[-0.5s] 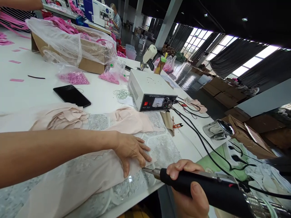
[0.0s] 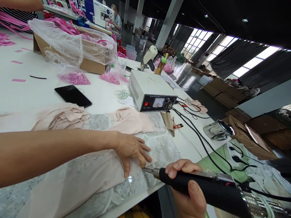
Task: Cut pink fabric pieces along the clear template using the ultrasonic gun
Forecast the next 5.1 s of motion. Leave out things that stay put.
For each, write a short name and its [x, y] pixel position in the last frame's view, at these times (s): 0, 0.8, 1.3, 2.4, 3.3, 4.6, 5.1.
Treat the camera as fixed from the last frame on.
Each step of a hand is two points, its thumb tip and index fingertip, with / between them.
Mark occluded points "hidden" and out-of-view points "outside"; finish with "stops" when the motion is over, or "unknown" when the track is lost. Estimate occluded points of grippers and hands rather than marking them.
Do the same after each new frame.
black ultrasonic gun: [208, 190] [204, 192] [197, 194] [192, 198] [238, 201] [207, 162] [198, 155]
pale pink fabric piece: [86, 179] [86, 179] [86, 179] [86, 179] [95, 183] [109, 170] [107, 167]
left hand: [124, 178]/[140, 174] [125, 179]/[140, 173] [125, 179]/[139, 174] [126, 179]/[139, 174] [135, 182]/[142, 172] [133, 166]/[140, 160] [135, 167]/[141, 160]
right hand: [192, 180]/[184, 172] [188, 182]/[180, 175] [183, 187]/[175, 178] [178, 194]/[170, 183] [224, 189]/[213, 178] [202, 156]/[195, 151] [194, 149]/[187, 145]

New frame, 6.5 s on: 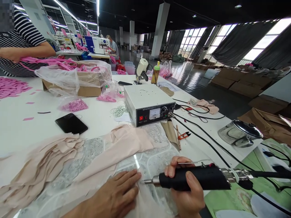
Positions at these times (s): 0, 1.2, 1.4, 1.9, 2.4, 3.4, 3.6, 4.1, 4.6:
black ultrasonic gun: [196, 179] [194, 178] [193, 178] [191, 177] [191, 175] [198, 174] [196, 173] [196, 173] [210, 183]
left hand: [134, 199]/[137, 195] [135, 201]/[136, 195] [135, 200]/[136, 195] [133, 202]/[137, 195] [135, 200]/[137, 196] [137, 195]/[146, 183] [139, 198]/[147, 186] [141, 202]/[150, 192] [141, 202]/[150, 191]
right hand: [188, 171]/[180, 164] [185, 169]/[178, 162] [182, 170]/[177, 166] [181, 168]/[175, 162] [180, 167]/[175, 164] [184, 167]/[180, 161] [184, 166]/[180, 159] [182, 164]/[179, 159] [199, 176]/[190, 168]

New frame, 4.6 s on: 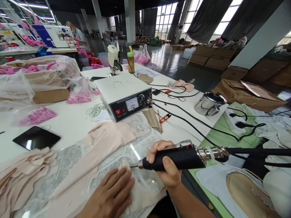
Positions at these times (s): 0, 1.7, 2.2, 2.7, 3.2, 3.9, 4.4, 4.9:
black ultrasonic gun: [176, 159] hidden [209, 186] [216, 195] [191, 186] [192, 183] [222, 203] [232, 215]
pale pink fabric piece: [98, 206] [98, 206] [89, 200] [89, 199] [87, 211] [84, 205] [80, 212] [79, 212]
left hand: [127, 194]/[136, 181] [128, 196]/[136, 182] [125, 195]/[133, 180] [126, 198]/[135, 182] [129, 202]/[136, 184] [126, 199]/[134, 182] [127, 201]/[135, 183] [133, 207]/[140, 188]

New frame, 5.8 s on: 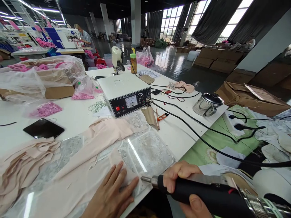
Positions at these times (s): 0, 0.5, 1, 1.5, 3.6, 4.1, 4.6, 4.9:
black ultrasonic gun: [195, 190] [188, 186] [181, 184] [171, 181] hidden [188, 176] [209, 184] [212, 187]
pale pink fabric piece: [82, 188] [77, 190] [77, 190] [77, 190] outside outside hidden hidden
pale pink fabric piece: [95, 144] [95, 144] [95, 144] [95, 144] [95, 144] [95, 144] [91, 148] [85, 152]
left hand: [131, 192]/[139, 179] [134, 194]/[138, 179] [132, 194]/[139, 180] [132, 195]/[139, 180] outside [46, 211]/[59, 196] [107, 145]/[107, 137] [107, 145]/[106, 138]

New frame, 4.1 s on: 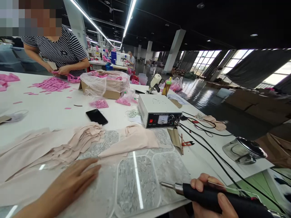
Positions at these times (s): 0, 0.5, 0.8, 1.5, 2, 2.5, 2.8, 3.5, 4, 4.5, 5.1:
black ultrasonic gun: [225, 202] outside outside outside [231, 205] [204, 170] [201, 169] [210, 174] [213, 176] [211, 174] [210, 173]
pale pink fabric piece: [130, 144] [124, 142] [122, 143] [112, 166] [116, 180] [118, 176] [118, 176] [119, 173] [120, 171] stops
left hand: [91, 174]/[100, 168] [136, 145]/[137, 139] [138, 145]/[138, 139] [133, 169]/[140, 165] [143, 175]/[148, 178] [139, 173]/[147, 174] [137, 174]/[148, 175] [143, 173]/[146, 175] [146, 171]/[153, 169] [144, 169]/[153, 169] [143, 170]/[156, 169]
right hand: [221, 191]/[209, 185] [244, 208]/[228, 197] [247, 209]/[228, 196] [249, 213]/[230, 197] [225, 196]/[212, 182] [196, 160]/[193, 155] [197, 161]/[191, 157] [206, 164]/[200, 160] [209, 168]/[202, 162] [206, 166]/[199, 160] [207, 166]/[199, 159]

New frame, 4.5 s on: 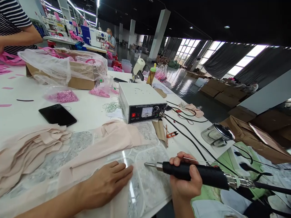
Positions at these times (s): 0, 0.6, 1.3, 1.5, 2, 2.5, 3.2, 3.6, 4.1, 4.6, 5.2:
black ultrasonic gun: [196, 174] [196, 174] [193, 173] [192, 172] [188, 169] [188, 169] [181, 170] [181, 170] [184, 174] [183, 174] [197, 178]
pale pink fabric piece: [89, 191] [89, 191] [89, 191] [89, 191] [89, 191] [89, 191] [89, 191] [89, 191] [89, 191] [89, 191] [81, 210]
left hand: [124, 179]/[135, 176] [122, 181]/[138, 176] [122, 180]/[136, 176] [122, 180]/[135, 176] [123, 180]/[133, 176] [123, 181]/[134, 176] [123, 180]/[134, 175] [123, 180]/[133, 176] [123, 179]/[133, 176] [123, 180]/[134, 177] outside/[120, 212]
right hand: [192, 165]/[184, 158] [192, 165]/[184, 158] [187, 165]/[181, 160] [184, 163]/[180, 161] [181, 160]/[177, 156] [179, 161]/[174, 157] [172, 163]/[167, 159] [173, 163]/[168, 159] [177, 168]/[171, 162] [176, 168]/[170, 164] [184, 169]/[178, 163]

